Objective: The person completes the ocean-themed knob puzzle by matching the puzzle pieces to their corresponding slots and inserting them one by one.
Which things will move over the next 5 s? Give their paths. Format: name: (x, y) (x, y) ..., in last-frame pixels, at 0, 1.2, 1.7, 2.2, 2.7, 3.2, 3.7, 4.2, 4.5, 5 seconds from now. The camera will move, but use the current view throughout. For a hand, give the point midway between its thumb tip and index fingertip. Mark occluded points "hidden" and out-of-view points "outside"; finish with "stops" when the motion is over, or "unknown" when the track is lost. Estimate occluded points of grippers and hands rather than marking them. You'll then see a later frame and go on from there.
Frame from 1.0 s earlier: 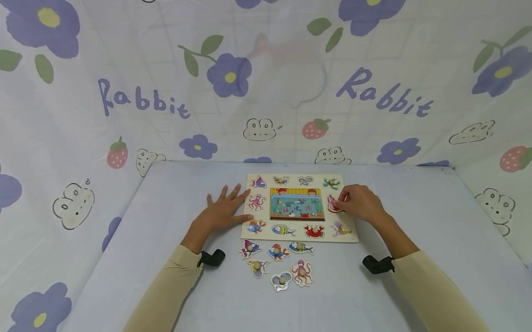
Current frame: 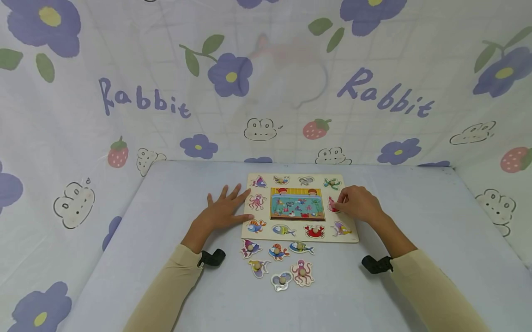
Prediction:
right hand: (335, 203) (333, 204) (321, 213) (311, 224) (306, 231) (302, 237) (301, 242) stops

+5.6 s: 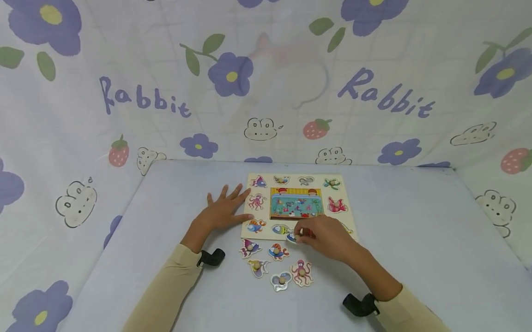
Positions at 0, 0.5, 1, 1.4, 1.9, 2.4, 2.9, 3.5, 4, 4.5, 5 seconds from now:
blue and yellow striped fish puzzle piece: (296, 238) (289, 231) (283, 230) (283, 230) (283, 229) (282, 229) (281, 228) (278, 227) (278, 227) (278, 227) hidden
right hand: (298, 234) (291, 227) (285, 225) (283, 225) (283, 225) (283, 225) (282, 226) (276, 242) (277, 246) (278, 245) (276, 241)

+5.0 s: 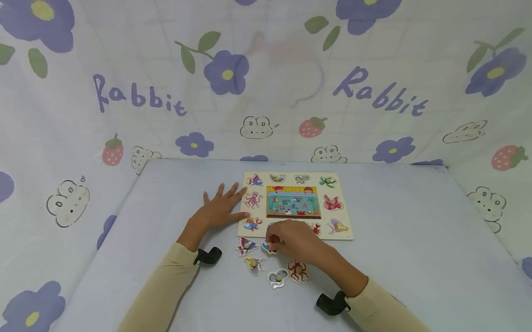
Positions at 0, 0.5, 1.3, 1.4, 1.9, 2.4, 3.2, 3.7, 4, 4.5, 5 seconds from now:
orange and blue fish puzzle piece: (270, 247) (263, 232) (253, 228) stops
right hand: (272, 239) (268, 228) (257, 222) (256, 221) (255, 220) (253, 220) (253, 218) (253, 220) (254, 219) (269, 225) (285, 246)

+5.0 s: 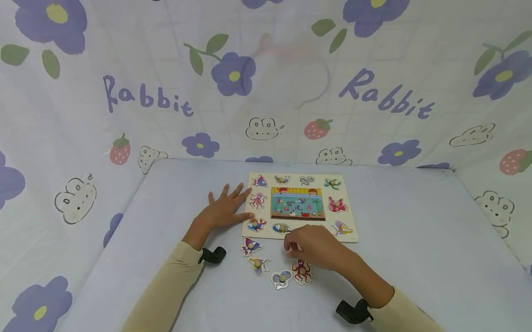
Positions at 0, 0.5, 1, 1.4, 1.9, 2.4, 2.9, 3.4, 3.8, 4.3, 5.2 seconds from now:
pink octopus puzzle piece: (302, 271) (302, 271) (303, 272) (302, 272) (302, 272) (298, 266) (292, 254) (284, 235) (277, 220) (265, 205) (258, 199)
right hand: (290, 247) (299, 264) (303, 264) (304, 264) (302, 263) (300, 258) (293, 248) (286, 232) (279, 218) (271, 205) (263, 199)

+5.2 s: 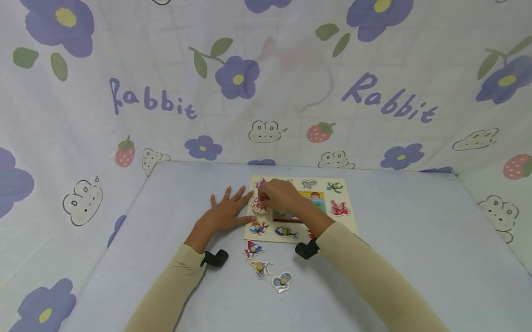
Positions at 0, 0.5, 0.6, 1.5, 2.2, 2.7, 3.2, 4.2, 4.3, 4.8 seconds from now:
right hand: (266, 201) (264, 201) (264, 201) (263, 200) (265, 201) (268, 203) (274, 217) (283, 261) (284, 265) (286, 269)

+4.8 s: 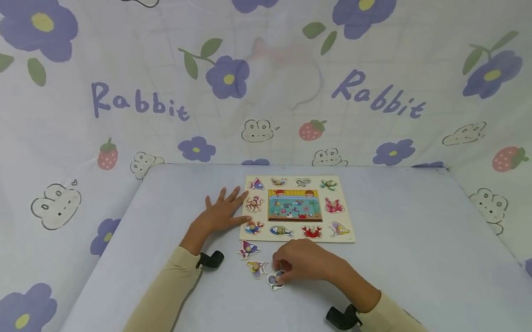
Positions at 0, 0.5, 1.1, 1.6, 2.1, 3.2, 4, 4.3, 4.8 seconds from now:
gray-blue clam shell puzzle piece: (277, 279) (278, 275) (281, 271) (281, 273) (282, 260) (299, 221) (308, 205) (308, 199) (307, 189)
right hand: (281, 267) (283, 263) (288, 258) (284, 263) (288, 251) (303, 219) (310, 202) (311, 198) (310, 189)

